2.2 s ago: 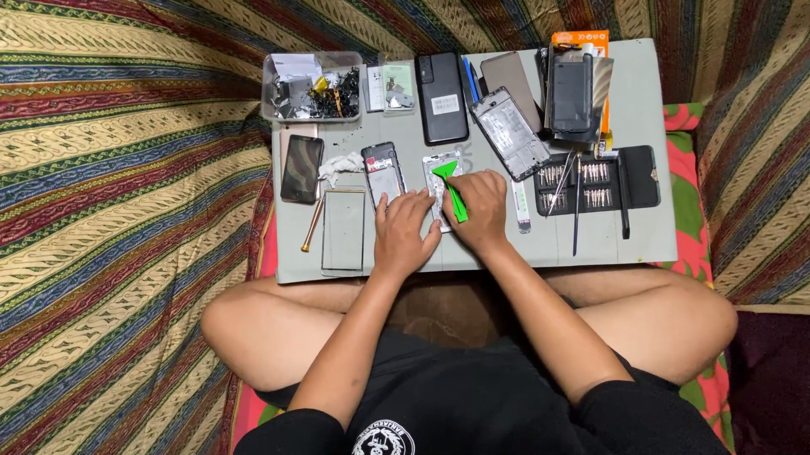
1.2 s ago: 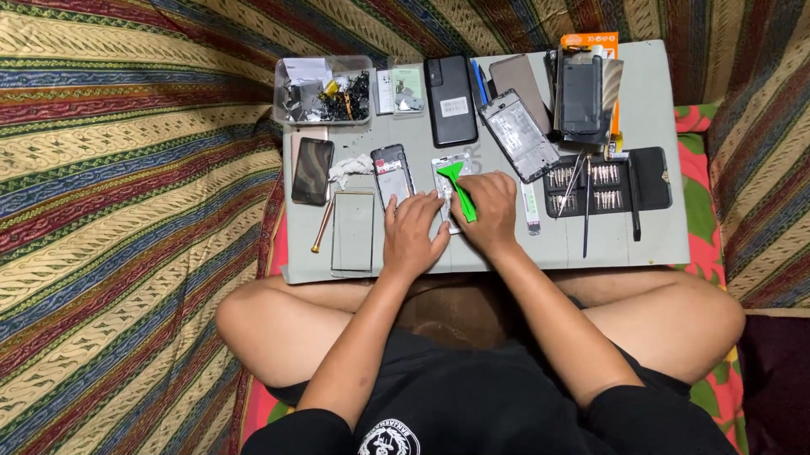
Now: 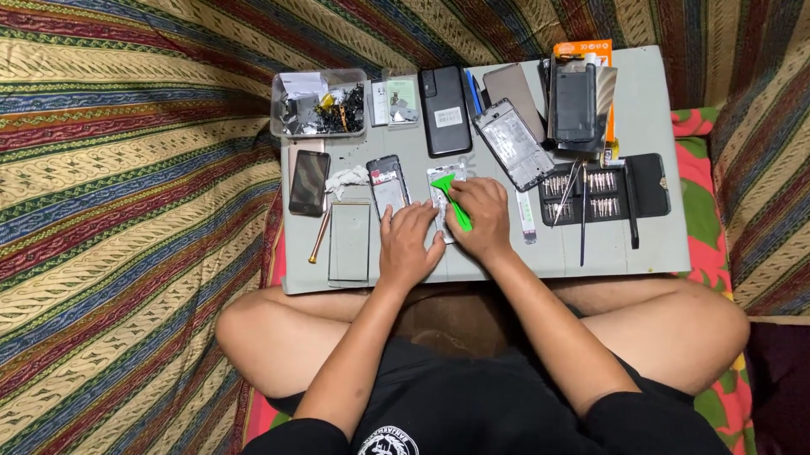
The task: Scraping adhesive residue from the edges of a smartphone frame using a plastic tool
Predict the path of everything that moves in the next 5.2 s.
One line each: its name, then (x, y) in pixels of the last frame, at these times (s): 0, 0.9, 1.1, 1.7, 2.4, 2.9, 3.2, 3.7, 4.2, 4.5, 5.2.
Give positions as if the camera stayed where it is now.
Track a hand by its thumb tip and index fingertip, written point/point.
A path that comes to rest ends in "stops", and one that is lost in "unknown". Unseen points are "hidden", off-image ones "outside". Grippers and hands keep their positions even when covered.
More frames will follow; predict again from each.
green plastic scraper: (452, 200) (468, 190) (461, 185) (444, 182) (443, 182) (465, 203) (468, 231) (456, 178) (457, 211) (474, 221) (508, 220)
silver and black phone midframe: (445, 202) (445, 202) (445, 202) (445, 202) (445, 202) (448, 204) (449, 206) (448, 206) (445, 203) (446, 204) (404, 182)
left hand: (441, 232)/(437, 211) (434, 231)/(428, 203) (438, 231)/(429, 203) (441, 230)/(432, 206) (453, 235)/(437, 214) (459, 241)/(438, 214) (458, 242)/(438, 216) (458, 242)/(439, 215) (456, 240)/(438, 214) (455, 239)/(440, 218) (396, 217)/(363, 194)
right hand: (447, 203)/(448, 194) (463, 199)/(472, 186) (456, 193)/(461, 179) (452, 181)/(459, 175) (454, 187)/(453, 182) (480, 214)/(478, 211) (483, 242)/(479, 240) (469, 186)/(469, 186) (471, 221)/(471, 217) (480, 227)/(477, 228) (519, 210)/(503, 229)

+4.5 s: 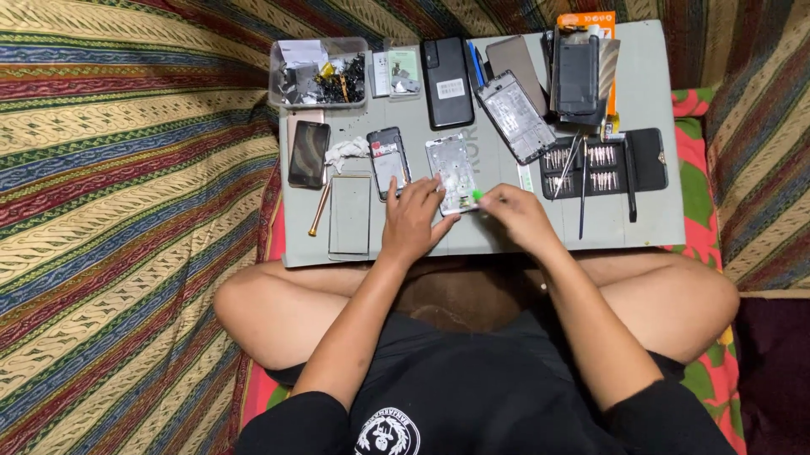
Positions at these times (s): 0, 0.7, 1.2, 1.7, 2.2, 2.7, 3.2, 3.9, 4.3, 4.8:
green plastic scraper: (478, 196) (512, 196) (489, 195) (489, 198) (484, 202) (485, 204) (522, 139) (522, 163) (521, 179) (505, 192)
silver and black phone midframe: (452, 176) (409, 153) (435, 165) (437, 165) (399, 162) (394, 165) stops
large black-edged phone frame: (515, 116) (515, 116) (515, 116) (515, 116) (515, 116) (515, 116) (515, 113) (530, 141) (484, 165) (476, 184)
left hand: (458, 214)/(444, 194) (399, 191)/(367, 167) (454, 214)/(429, 180) (442, 205)/(437, 190) (414, 196)/(400, 182) (399, 198)/(377, 175) (395, 199)/(376, 180) (384, 195)/(371, 181) (404, 190)/(402, 181) (466, 215)/(449, 181)
right hand: (484, 202)/(480, 204) (523, 186)/(507, 205) (490, 193)/(480, 196) (487, 195)/(484, 198) (479, 203)/(476, 203) (478, 205)/(475, 203) (508, 155)/(535, 129) (568, 177)/(523, 174) (493, 188)/(502, 195) (496, 205)/(503, 184)

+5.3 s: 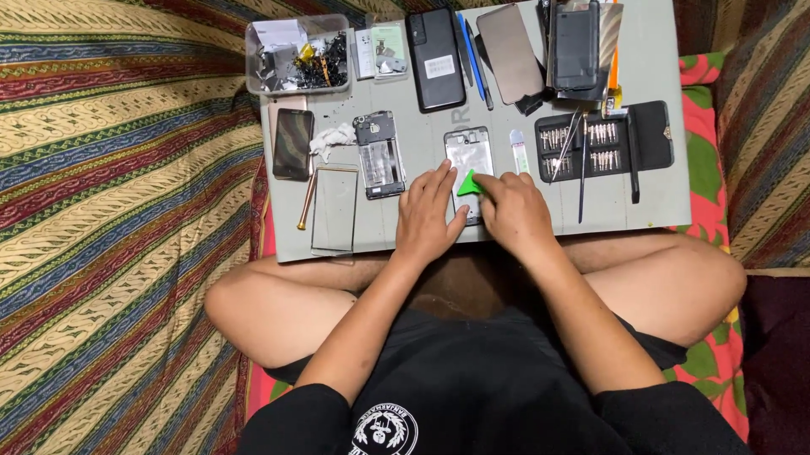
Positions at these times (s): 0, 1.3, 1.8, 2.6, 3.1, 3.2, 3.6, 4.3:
green plastic scraper: (472, 186) (469, 164) (469, 157) stops
right hand: (488, 198)/(478, 182) (489, 169)/(477, 165) (489, 160)/(478, 157) (478, 156)/(489, 147) stops

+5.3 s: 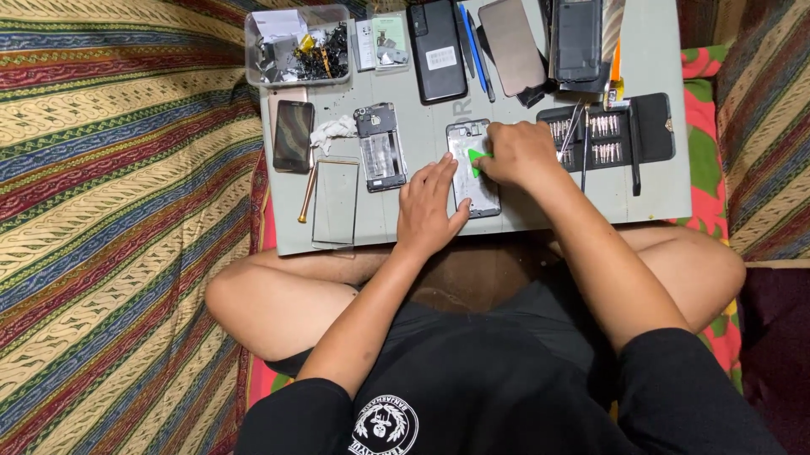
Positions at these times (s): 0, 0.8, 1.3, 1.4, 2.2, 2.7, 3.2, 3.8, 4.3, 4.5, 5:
green plastic scraper: (477, 159) (473, 161) (486, 152) (484, 149) (478, 146) (473, 141) (472, 143) (466, 132) (485, 124) (494, 114) (467, 116)
right hand: (483, 161)/(495, 148) (478, 164)/(492, 156) (487, 157)/(499, 153) (484, 158)/(494, 150) (480, 156)/(491, 145) (474, 151)/(485, 139) (474, 153)/(486, 142) (466, 140)/(478, 129) (491, 137)/(490, 119) (493, 114)/(502, 99) (466, 127)/(465, 101)

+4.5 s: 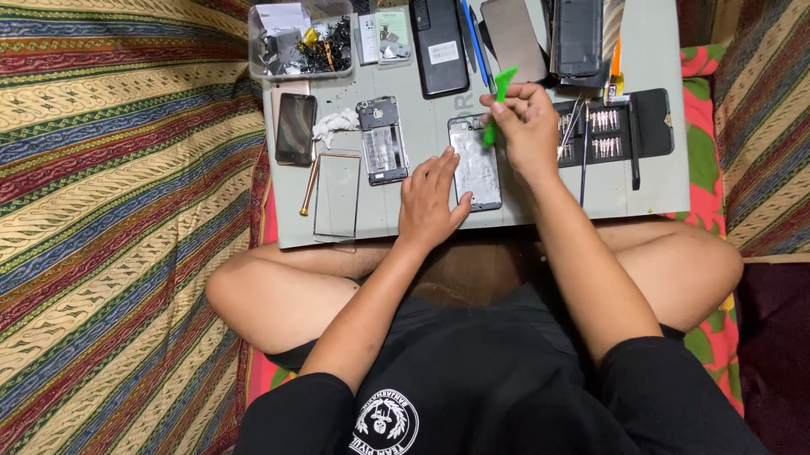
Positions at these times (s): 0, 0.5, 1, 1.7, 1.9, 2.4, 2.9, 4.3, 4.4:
green plastic scraper: (497, 105) (470, 107) (478, 100) (478, 101) (480, 98) (475, 98) (493, 97) (505, 130) (505, 130)
thin flat metal pry blade: (528, 175) (528, 175) (528, 175) (528, 175) (528, 175) (528, 175) (528, 175) (524, 122) (518, 126)
left hand: (467, 195)/(454, 155) (467, 195)/(454, 154) (467, 194)/(454, 155) (466, 195)/(454, 155) (466, 195)/(454, 155) (467, 195)/(454, 156) (467, 197)/(454, 157) (481, 175)/(467, 143) (480, 177)/(467, 143)
right hand: (495, 109)/(504, 93) (468, 121)/(467, 95) (470, 122)/(480, 109) (470, 125)/(475, 112) (470, 121)/(479, 110) (470, 121)/(475, 108) (487, 113)/(483, 97) (523, 128)/(530, 127) (506, 143)/(511, 138)

